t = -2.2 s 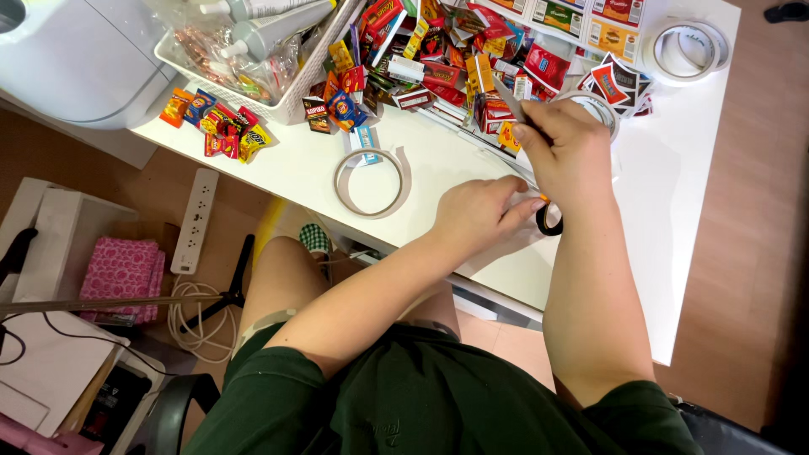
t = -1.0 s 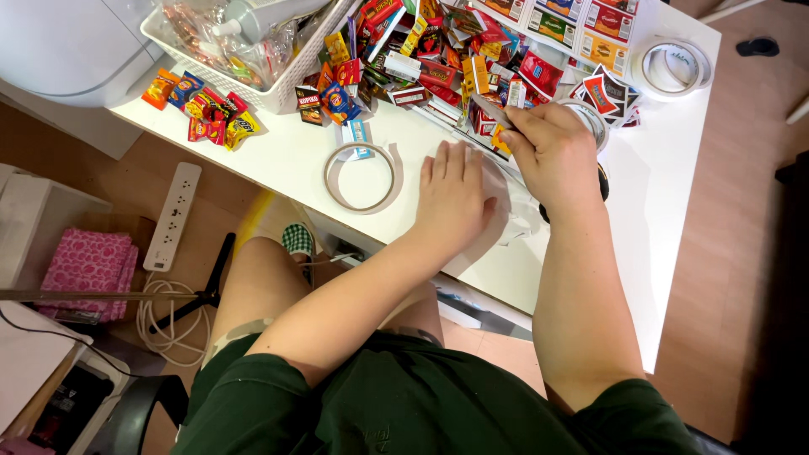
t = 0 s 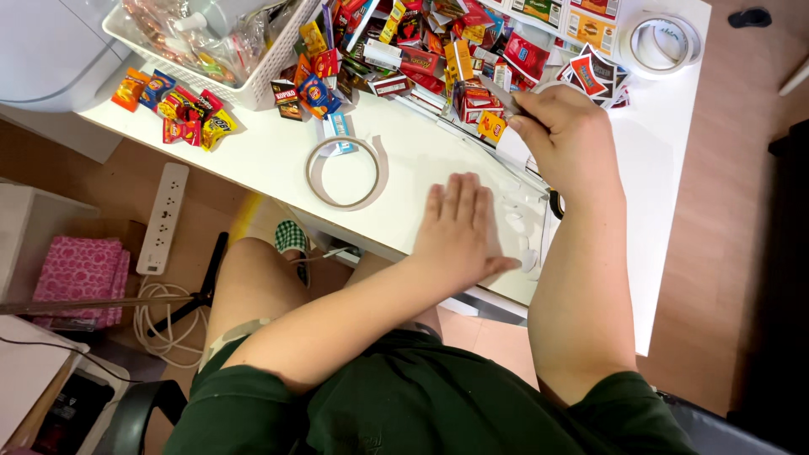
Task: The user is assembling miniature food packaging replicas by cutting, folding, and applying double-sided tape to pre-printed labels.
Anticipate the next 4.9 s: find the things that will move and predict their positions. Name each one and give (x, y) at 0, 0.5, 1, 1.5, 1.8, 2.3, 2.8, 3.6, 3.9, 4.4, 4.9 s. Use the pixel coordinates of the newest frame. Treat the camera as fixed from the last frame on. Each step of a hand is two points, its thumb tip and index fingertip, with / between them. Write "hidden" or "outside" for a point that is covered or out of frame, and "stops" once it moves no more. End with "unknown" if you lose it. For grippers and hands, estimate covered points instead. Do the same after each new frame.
metal tweezers: (506, 99) (489, 101) (494, 110) (488, 112) (490, 110) (551, 70) (513, 84) (473, 114) (477, 129) (460, 134) (443, 126)
orange and black scissors: (546, 193) (546, 193) (546, 193) (546, 193) (546, 193) (546, 193) (516, 197) (506, 222) stops
bunch of long paper strips: (436, 120) (436, 120) (436, 120) (473, 131) (485, 136) (473, 78) (468, 27) (414, 45) (421, 69) (423, 82) (400, 95)
white paper scraps: (518, 227) (524, 219) (530, 211) (530, 211) (530, 211) (530, 211) (590, 187) (586, 196) stops
left hand: (515, 263)/(482, 192) (532, 215)/(537, 200) (493, 176)/(495, 169) (458, 120)/(459, 123) (467, 113)/(465, 117) (443, 85)/(468, 73) (459, 61)/(460, 43) (440, 73)/(435, 49) (434, 84)/(433, 63) (440, 108)/(443, 92) (438, 155)/(442, 143)
right hand: (512, 120)/(513, 96) (508, 126)/(504, 103) (509, 132)/(506, 108) (507, 135)/(500, 112) (510, 132)/(504, 110) (554, 96)/(556, 67) (515, 105)/(511, 85) (462, 135)/(480, 146) (465, 143)/(470, 127) (456, 157)/(458, 143) (430, 143)/(435, 125)

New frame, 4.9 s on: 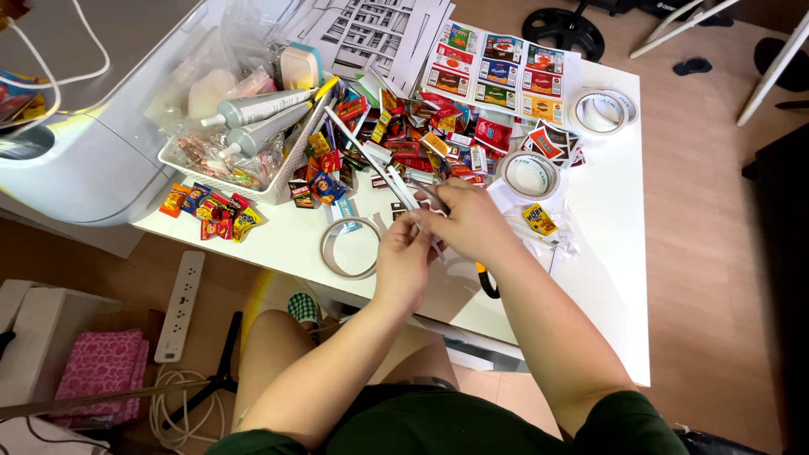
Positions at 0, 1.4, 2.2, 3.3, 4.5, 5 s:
metal tweezers: (431, 200) (446, 208) (461, 205) (472, 208) (491, 205) (452, 220)
orange and black scissors: (484, 273) (484, 273) (484, 273) (484, 273) (484, 273) (489, 291)
bunch of long paper strips: (393, 181) (387, 219) (441, 229) (456, 223) (454, 247) (443, 229)
left hand: (430, 223)/(432, 212) (403, 228)/(407, 223) (437, 264)/(418, 226) (455, 284)/(438, 234) (430, 194)/(430, 193) (420, 188)/(423, 184)
right hand: (422, 215)/(424, 199) (432, 234)/(429, 228) (449, 228)/(457, 228) (468, 230)/(479, 237) (478, 223)/(477, 218) (461, 239)/(462, 226)

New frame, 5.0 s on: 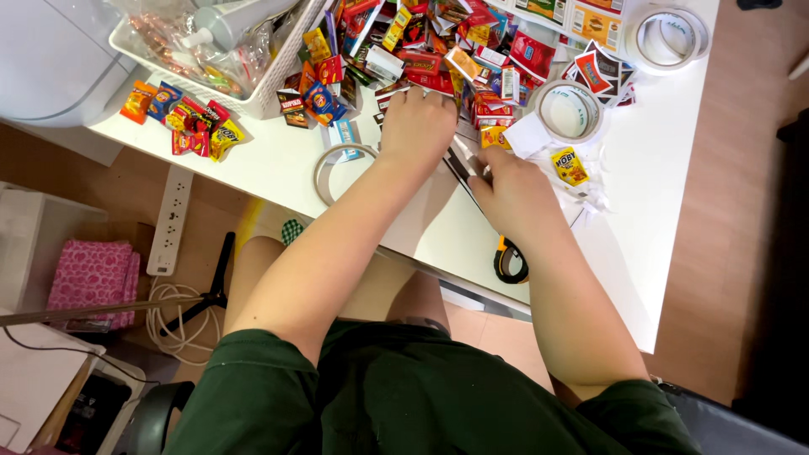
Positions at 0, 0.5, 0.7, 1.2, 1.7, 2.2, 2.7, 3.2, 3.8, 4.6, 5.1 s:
thin double-sided tape roll: (345, 176) (345, 176) (345, 176) (345, 176) (345, 176) (345, 176) (345, 176) (345, 176) (355, 177) (350, 202) (389, 190)
metal tweezers: (469, 158) hidden hidden hidden hidden hidden hidden (448, 168) (419, 157) (405, 185) (392, 209)
orange and black scissors: (506, 246) (504, 223) stops
left hand: (436, 116)/(439, 112) (466, 99)/(466, 99) (511, 123)/(509, 123) (553, 121)/(553, 118) (527, 165)/(527, 155) (530, 134)/(528, 133) (442, 141)/(441, 135) (297, 202)/(293, 197) (355, 214)/(356, 210) (329, 221)/(328, 191) (354, 220)/(353, 204)
right hand: (477, 181)/(479, 167) (504, 150)/(509, 143) (521, 147)/(528, 143) (556, 123)/(554, 122) (595, 139)/(625, 98) (577, 110)/(568, 98) (470, 164)/(469, 144) (451, 182)/(455, 159) (429, 188)/(440, 161) (362, 202)/(350, 192) (388, 196)/(371, 196)

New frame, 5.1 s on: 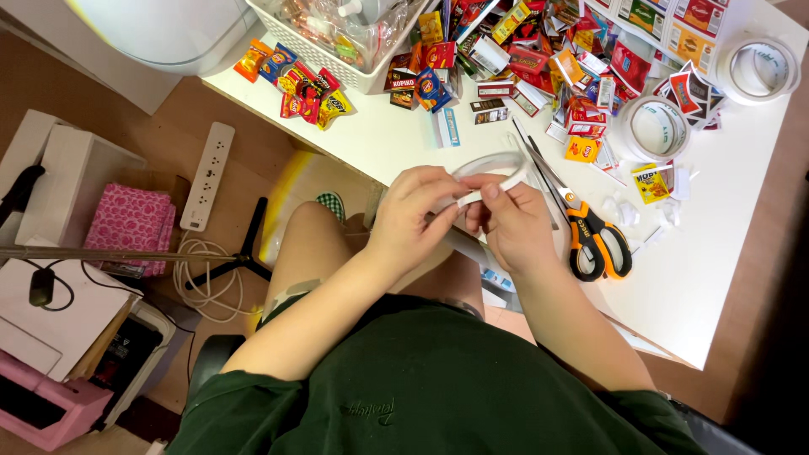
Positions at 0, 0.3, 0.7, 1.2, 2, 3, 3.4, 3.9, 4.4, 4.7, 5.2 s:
thin double-sided tape roll: (488, 178) (501, 174) (562, 152) (562, 158) (503, 162) (507, 172) (505, 172) (508, 162) (495, 154) (476, 156) (478, 153)
light blue and white label: (444, 128) (444, 128) (447, 128) (441, 157) (442, 177) stops
left hand: (461, 203)/(463, 187) (460, 207)/(460, 208) (422, 152)/(437, 128) (430, 175)/(431, 176) (420, 230)/(445, 197) (411, 219)/(434, 202) (415, 215)/(437, 204) (415, 214)/(444, 203) (418, 213)/(444, 202) stops
right hand: (486, 184)/(466, 182) (468, 204)/(466, 191) (509, 181)/(517, 171) (520, 180)/(523, 169) (471, 185)/(472, 172) (464, 198)/(469, 187) (464, 200)/(466, 189) (471, 194)/(471, 178) stops

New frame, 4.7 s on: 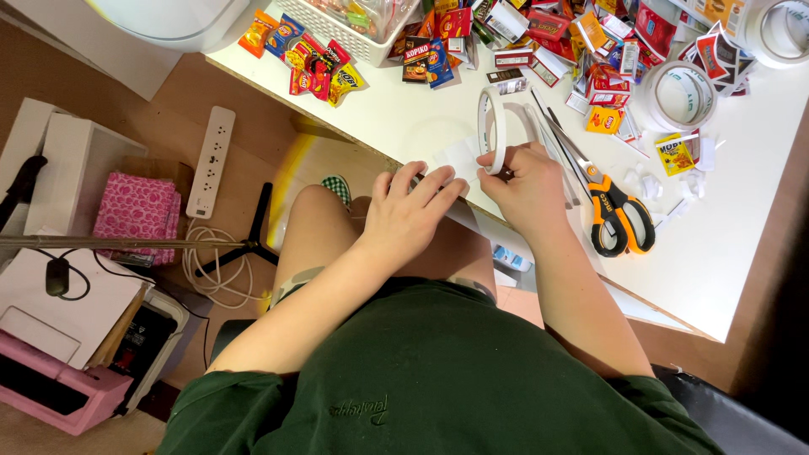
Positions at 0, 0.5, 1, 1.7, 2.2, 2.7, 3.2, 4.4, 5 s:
thin double-sided tape roll: (492, 130) (494, 127) (531, 134) (523, 147) (514, 173) (575, 173) (604, 145) (570, 150) (549, 168)
light blue and white label: (459, 155) (461, 155) (464, 158) (453, 163) (452, 169) (454, 161) (474, 192) (479, 171) (478, 169)
left hand: (434, 191)/(460, 180) (440, 194)/(461, 182) (487, 192)/(448, 154) (463, 184)/(464, 191) (467, 190)/(472, 196) (450, 176)/(456, 187) (468, 214)/(460, 224) (464, 197)/(468, 186) (441, 214)/(467, 188)
right hand: (479, 169)/(486, 160) (481, 172)/(487, 156) (486, 172)/(497, 159) (474, 187)/(486, 172) (466, 195)/(482, 199) (492, 211)/(520, 210) (523, 166)/(545, 151) (509, 162)/(519, 148) (485, 195)/(500, 175)

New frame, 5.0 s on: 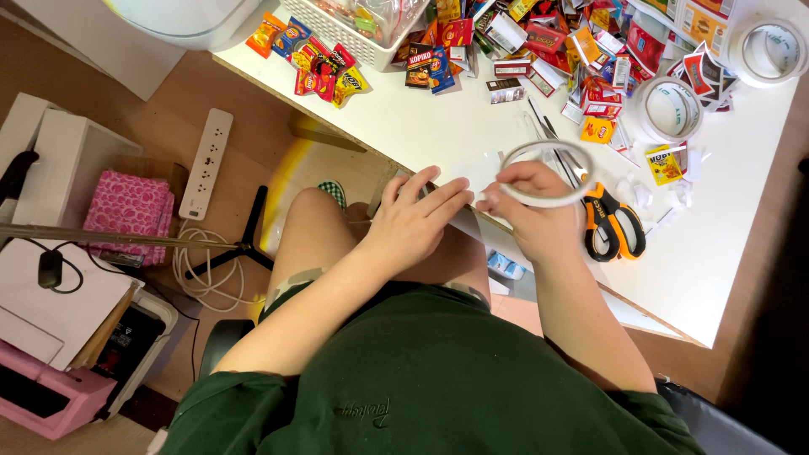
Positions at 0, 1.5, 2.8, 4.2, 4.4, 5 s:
thin double-sided tape roll: (546, 173) (536, 178) (540, 158) (496, 144) (497, 142) (553, 153)
left hand: (440, 217)/(467, 191) (463, 203)/(460, 207) (448, 209)/(470, 192) (446, 202)/(474, 191) (446, 203)/(474, 192) (496, 199)/(465, 169)
right hand: (483, 197)/(498, 179) (476, 196)/(487, 189) (499, 185)/(501, 174) (494, 192)/(500, 176) (500, 186)/(503, 171) (498, 178)/(510, 166)

